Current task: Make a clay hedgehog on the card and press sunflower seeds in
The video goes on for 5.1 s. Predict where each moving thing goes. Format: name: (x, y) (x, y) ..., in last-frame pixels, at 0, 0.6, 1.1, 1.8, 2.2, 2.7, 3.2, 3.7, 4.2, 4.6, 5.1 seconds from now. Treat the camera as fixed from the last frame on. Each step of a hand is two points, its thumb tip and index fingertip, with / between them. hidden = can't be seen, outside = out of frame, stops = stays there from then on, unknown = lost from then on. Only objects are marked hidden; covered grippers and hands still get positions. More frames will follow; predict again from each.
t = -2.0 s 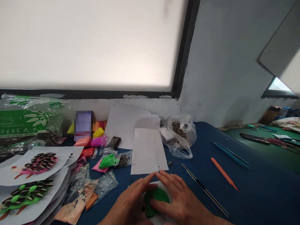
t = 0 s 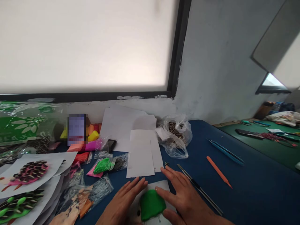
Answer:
right hand: (160, 214)/(154, 190) outside/(149, 202) (156, 217)/(149, 187) outside/(154, 212) outside/(149, 212) outside/(145, 215) (161, 222)/(151, 209) (163, 221)/(157, 208) outside/(160, 211) outside/(153, 211) outside/(160, 205)

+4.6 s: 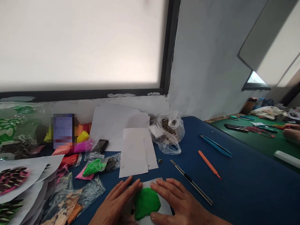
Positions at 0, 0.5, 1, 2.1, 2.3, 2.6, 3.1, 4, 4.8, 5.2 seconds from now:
small plastic bag of green clay: (94, 167) (94, 167) (94, 167) (94, 167) (94, 167) (91, 166) (97, 165) (100, 168) (104, 171) (104, 172)
right hand: (155, 223)/(146, 207) (161, 220)/(153, 201) (157, 216)/(151, 185) (136, 178)/(136, 181) (131, 177)/(133, 180) (125, 163)/(126, 167) (118, 154)/(118, 165) (123, 162)/(119, 164) (118, 170)/(112, 170) (116, 169)/(111, 169)

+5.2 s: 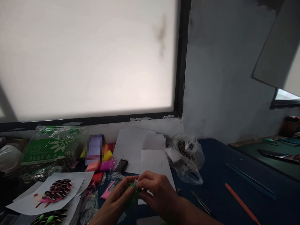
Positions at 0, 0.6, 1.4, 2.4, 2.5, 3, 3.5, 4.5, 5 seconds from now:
small plastic bag of green clay: (132, 193) (130, 189) hidden (117, 184) stops
small pinch of green clay: hidden hidden (140, 184) (151, 211) (153, 210) (152, 215) outside (155, 216) (155, 219)
left hand: (136, 183)/(140, 180) (138, 183)/(136, 187) (136, 181)/(140, 173) (155, 199)/(155, 197) (158, 199)/(157, 200) (155, 205)/(151, 223) outside (158, 210)/outside (160, 213)/outside
right hand: (137, 194)/(132, 193) (138, 191)/(135, 193) (138, 185)/(142, 173) (150, 217)/(148, 214) (150, 215)/(149, 215) (153, 217)/(154, 220) outside (154, 218)/(152, 221) (156, 219)/outside

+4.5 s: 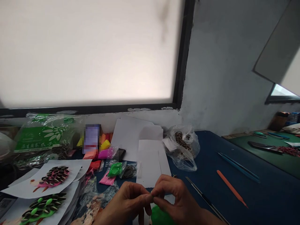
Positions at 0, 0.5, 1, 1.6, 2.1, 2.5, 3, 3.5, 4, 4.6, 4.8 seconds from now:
small pinch of green clay: (152, 198) (153, 199) (153, 186) (155, 189) (155, 190) (155, 191) (154, 198) (154, 195) (153, 192) (152, 187) (153, 191)
left hand: (156, 192)/(152, 207) (158, 194)/(151, 212) (148, 182)/(148, 182) (154, 186)/(147, 194) (150, 182)/(146, 184) (149, 182)/(153, 193) (157, 193)/(156, 194) (147, 175)/(141, 190) (153, 183)/(153, 203) (152, 181)/(148, 198) (153, 187)/(148, 200)
right hand: (152, 199)/(150, 201) (154, 200)/(154, 205) (160, 184)/(156, 183) (153, 194)/(148, 187) (154, 214)/(149, 219) (152, 192)/(156, 190) (149, 203)/(151, 192) (159, 190)/(158, 196) (149, 200)/(155, 201) (155, 191)/(146, 190) (154, 197)/(149, 193)

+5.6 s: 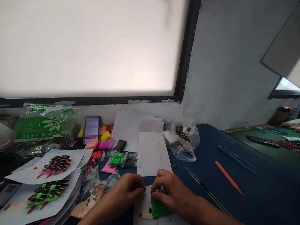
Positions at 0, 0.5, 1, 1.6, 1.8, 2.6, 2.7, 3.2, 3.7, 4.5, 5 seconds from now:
left hand: (143, 190)/(145, 195) (142, 193)/(144, 198) (142, 192)/(144, 197) (142, 193)/(144, 197) (141, 193)/(144, 197) (141, 193)/(144, 198) (140, 196)/(144, 198) (138, 197)/(145, 197) (138, 199)/(145, 198) (138, 198)/(146, 197) (138, 201)/(148, 203)
right hand: (155, 195)/(150, 199) (153, 199)/(149, 205) (157, 197)/(150, 201) (160, 202)/(156, 206) (162, 202)/(156, 206) (166, 200)/(157, 204) (166, 199)/(157, 204) (167, 200)/(158, 204) (168, 203)/(160, 211) (162, 197)/(148, 194) (164, 210)/(153, 200)

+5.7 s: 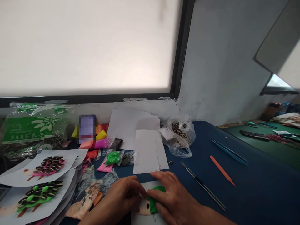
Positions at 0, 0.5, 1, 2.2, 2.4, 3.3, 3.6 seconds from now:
left hand: (137, 198)/(146, 200) (135, 199)/(146, 200) (134, 199)/(144, 198) (136, 199)/(144, 196) (136, 199)/(144, 194) (135, 199)/(143, 190) (136, 199)/(143, 191)
right hand: (156, 207)/(147, 194) (158, 206)/(147, 199) (157, 208)/(148, 201) (153, 209)/(147, 195) (153, 207)/(147, 195) (158, 211)/(151, 201) (158, 214)/(151, 203)

